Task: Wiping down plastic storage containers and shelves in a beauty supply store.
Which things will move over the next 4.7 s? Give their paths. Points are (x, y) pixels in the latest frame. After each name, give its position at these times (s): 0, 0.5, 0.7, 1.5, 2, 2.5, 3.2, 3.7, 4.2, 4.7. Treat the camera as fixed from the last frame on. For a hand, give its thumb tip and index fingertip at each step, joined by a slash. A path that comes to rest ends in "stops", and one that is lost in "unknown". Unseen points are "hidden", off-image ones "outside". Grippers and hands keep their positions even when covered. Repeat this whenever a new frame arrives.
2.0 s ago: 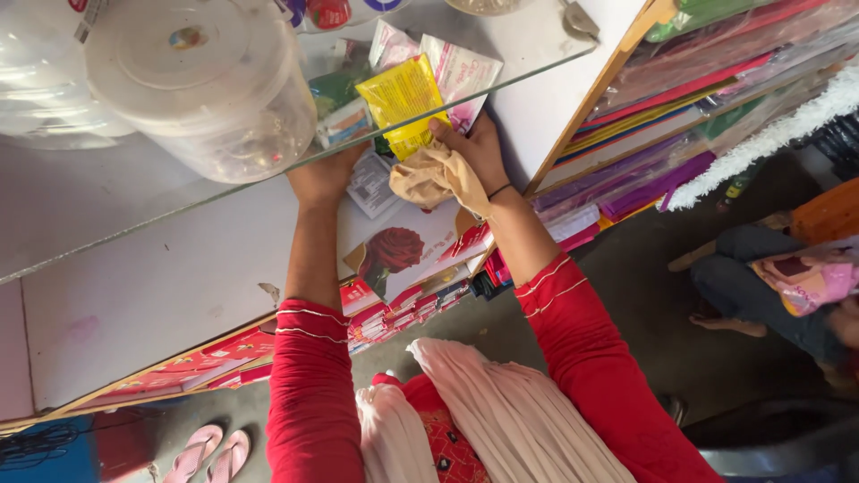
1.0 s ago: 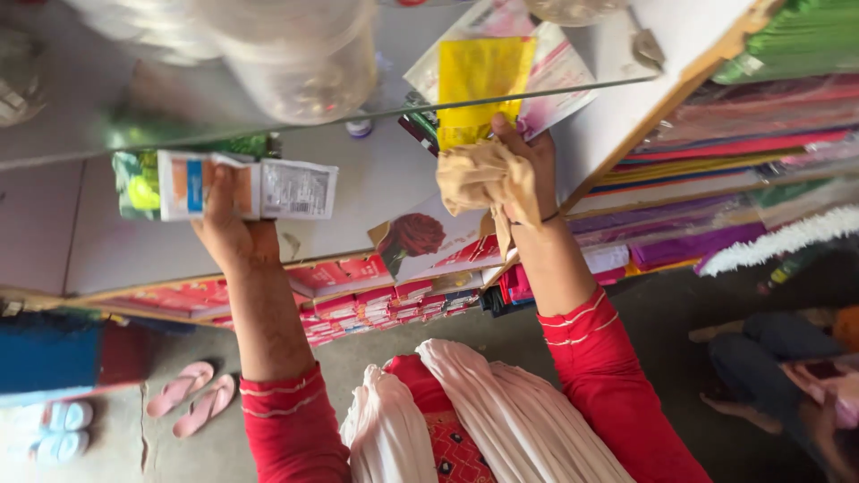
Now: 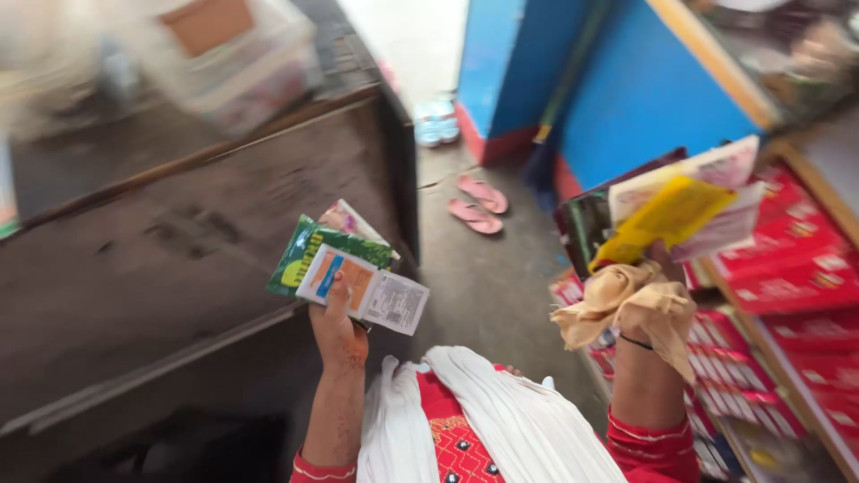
bunch of yellow and pink sachets: (667, 212) (476, 214) (515, 223) (146, 68) (81, 65) (81, 65) (81, 65) hidden hidden hidden
bunch of green and white sachets: (342, 271) (317, 290) (320, 287) outside outside outside hidden hidden hidden hidden
beige wiping cloth: (628, 309) (492, 301) (525, 317) (204, 115) (143, 142) (143, 138) (425, 349) outside outside outside
left hand: (340, 278)/(336, 263) (307, 297)/(304, 280) (307, 293)/(308, 275) outside outside outside unknown
right hand: (606, 228)/(601, 203) (490, 239)/(477, 223) (517, 246)/(504, 226) (152, 58)/(173, 33) (105, 90)/(104, 25) (86, 86)/(88, 39) (464, 315)/(453, 324) outside outside outside

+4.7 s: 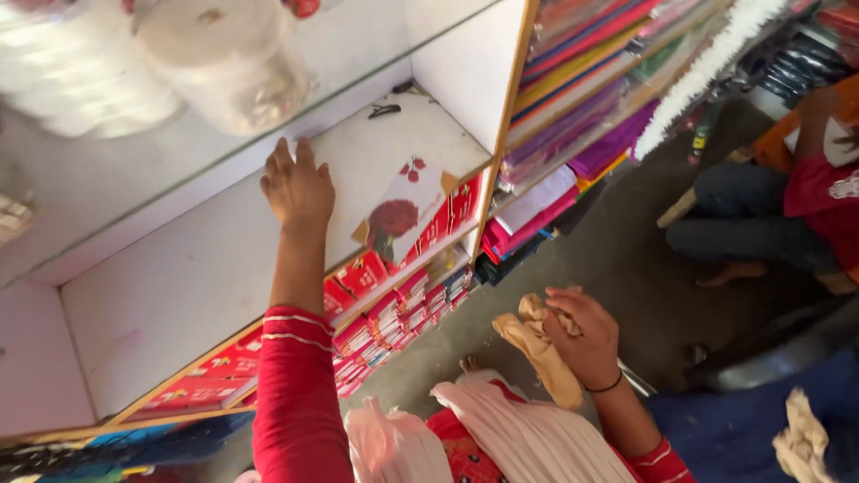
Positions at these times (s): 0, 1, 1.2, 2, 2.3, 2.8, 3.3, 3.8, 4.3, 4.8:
beige wiping cloth: (540, 343) (549, 276) (545, 279) (546, 285) (548, 281) (564, 281) (571, 274) (575, 273) (439, 202) (442, 206)
black hair clips: (384, 110) hidden hidden (391, 134) (394, 124) (399, 110) (404, 96) (379, 97) (354, 99) (369, 104)
left hand: (323, 167)/(306, 145) (399, 111)/(393, 111) (394, 118)/(394, 114) (384, 150)/(370, 142) (390, 133)/(384, 124) (411, 96)/(416, 93) (402, 95)/(401, 98) (409, 106)/(398, 96) (365, 107)/(355, 99) (378, 118)/(376, 120)
right hand: (546, 312)/(551, 302) (554, 253)/(556, 243) (551, 254)/(552, 245) (555, 260)/(556, 250) (557, 258)/(559, 249) (573, 256)/(576, 247) (579, 250)/(580, 239) (580, 247)/(581, 237) (422, 164)/(414, 125) (427, 162)/(421, 150)

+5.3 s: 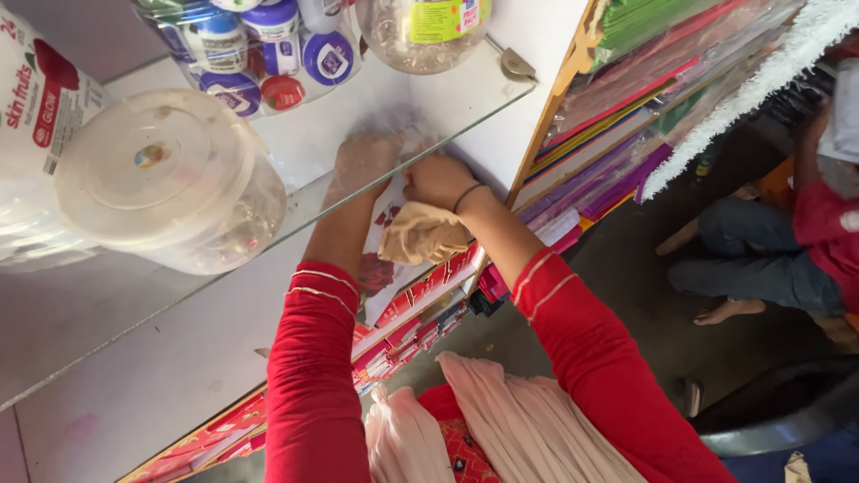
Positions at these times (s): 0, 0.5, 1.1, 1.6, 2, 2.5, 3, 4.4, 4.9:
beige wiping cloth: (423, 235) (506, 326) (549, 338) (552, 324) (448, 265) (431, 185) (330, 416) outside outside
small purple-lidded jar: hidden hidden hidden hidden (287, 163) outside outside hidden hidden
black hair clips: (379, 153) (396, 161) hidden hidden hidden outside outside hidden hidden
left hand: (392, 147)/(392, 148) (400, 158)/(400, 154) (403, 159)/(396, 161) (389, 167)/(387, 165) (299, 170)/(297, 166) outside outside outside unknown
right hand: (412, 194)/(413, 186) (497, 269)/(486, 254) (553, 284)/(544, 278) (553, 274)/(544, 270) (432, 203)/(432, 203) (413, 148)/(421, 135) (237, 468)/(236, 451) outside outside

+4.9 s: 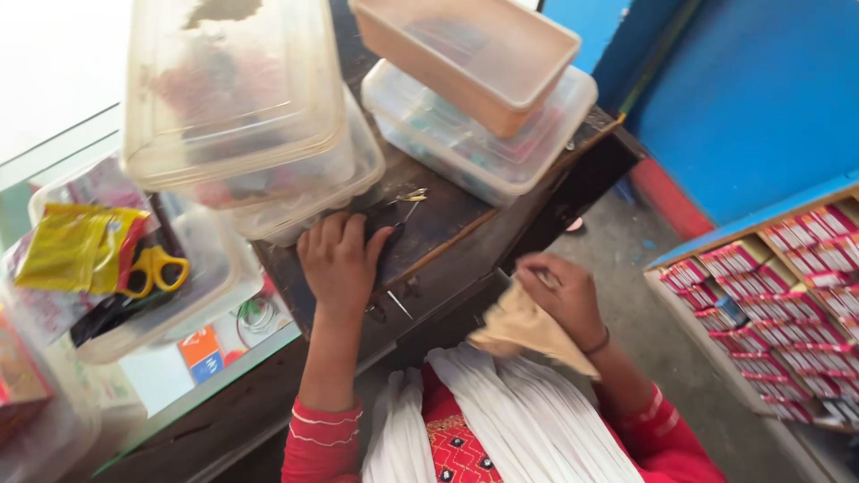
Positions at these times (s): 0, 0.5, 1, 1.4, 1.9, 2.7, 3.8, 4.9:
beige wiping cloth: (526, 329) (636, 387) outside outside outside outside outside outside
left hand: (388, 230)/(362, 219) (453, 241)/(449, 240) outside outside outside outside outside outside
right hand: (523, 273)/(523, 265) (663, 348)/(660, 345) outside outside outside outside outside outside

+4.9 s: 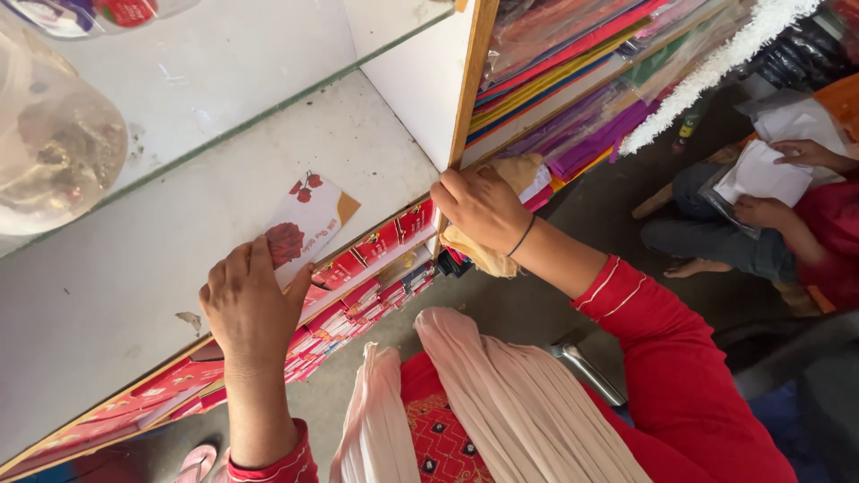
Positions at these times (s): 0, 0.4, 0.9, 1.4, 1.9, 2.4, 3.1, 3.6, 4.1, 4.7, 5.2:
beige wiping cloth: (483, 244) (488, 242) (473, 244) (419, 433) outside outside outside outside outside (381, 476) (287, 191)
rose-printed paper envelope: (303, 228) (295, 212) (200, 291) (315, 431) outside outside outside outside hidden hidden hidden
left hand: (305, 268)/(259, 240) (293, 254)/(251, 236) (234, 331)/(233, 317) (335, 435)/(316, 431) outside outside outside outside outside outside outside
right hand: (449, 201)/(448, 193) (449, 197)/(449, 195) (434, 196)/(436, 192) (360, 429)/(348, 431) outside outside outside outside outside (427, 415)/(430, 404) (342, 189)/(354, 165)

